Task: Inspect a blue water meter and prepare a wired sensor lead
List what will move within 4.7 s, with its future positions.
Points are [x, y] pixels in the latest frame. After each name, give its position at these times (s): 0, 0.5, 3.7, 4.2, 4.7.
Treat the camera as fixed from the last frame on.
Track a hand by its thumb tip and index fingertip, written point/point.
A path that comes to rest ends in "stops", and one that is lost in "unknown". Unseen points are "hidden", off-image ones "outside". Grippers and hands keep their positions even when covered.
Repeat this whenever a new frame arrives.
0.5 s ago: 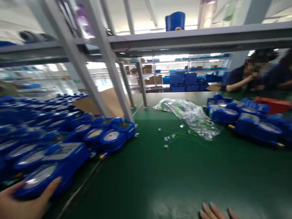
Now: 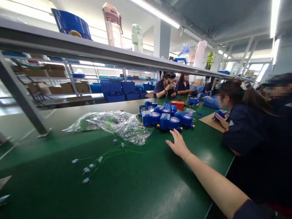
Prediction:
blue water meter: [170, 122] [168, 123] [144, 146] [155, 142] [156, 143]
right hand: [168, 141]/[170, 132] [159, 123]/[162, 119] [154, 139]/[155, 135] [172, 132]/[169, 133] [172, 133]/[169, 134]

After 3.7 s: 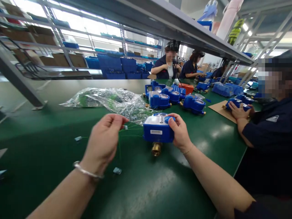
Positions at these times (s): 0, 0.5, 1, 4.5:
blue water meter: [159, 129] [176, 125] [178, 126] hidden
small seal with green wire: [117, 171] hidden hidden [201, 191]
left hand: [128, 120]/[132, 124] [153, 133]/[153, 139] [153, 134]/[155, 140] unknown
right hand: [168, 121]/[167, 117] [191, 114]/[184, 116] [191, 116]/[184, 117] [211, 171]/[207, 170]

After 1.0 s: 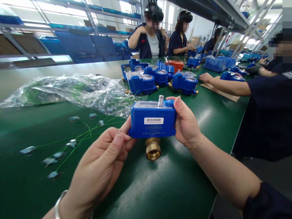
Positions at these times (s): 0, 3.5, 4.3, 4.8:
blue water meter: [153, 120] hidden [184, 115] [209, 99]
right hand: [178, 98]/[170, 101] [207, 161]/[202, 161] [213, 163]/[204, 161] unknown

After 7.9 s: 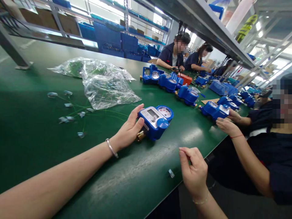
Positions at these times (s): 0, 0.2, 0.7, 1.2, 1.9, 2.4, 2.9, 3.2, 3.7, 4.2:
small seal with green wire: [171, 173] hidden hidden hidden hidden [165, 155] [165, 159] [164, 160] [164, 153] [160, 155]
left hand: [144, 119]/[145, 106] [134, 127]/[132, 122] [149, 144]/[153, 145] [150, 143]/[153, 147] [144, 166]/[146, 168] [152, 193]/[148, 188] [157, 192]/[147, 187] [156, 186]/[149, 183] [150, 163]/[151, 169] [149, 156]/[149, 161]
right hand: [182, 154]/[180, 151] [172, 150]/[170, 146] [164, 145]/[163, 143] [162, 145]/[163, 144] [158, 149]/[157, 143] [164, 155]/[165, 149] [164, 159]/[166, 152] [164, 161]/[166, 161] [167, 158]/[172, 147] [160, 162]/[166, 153]

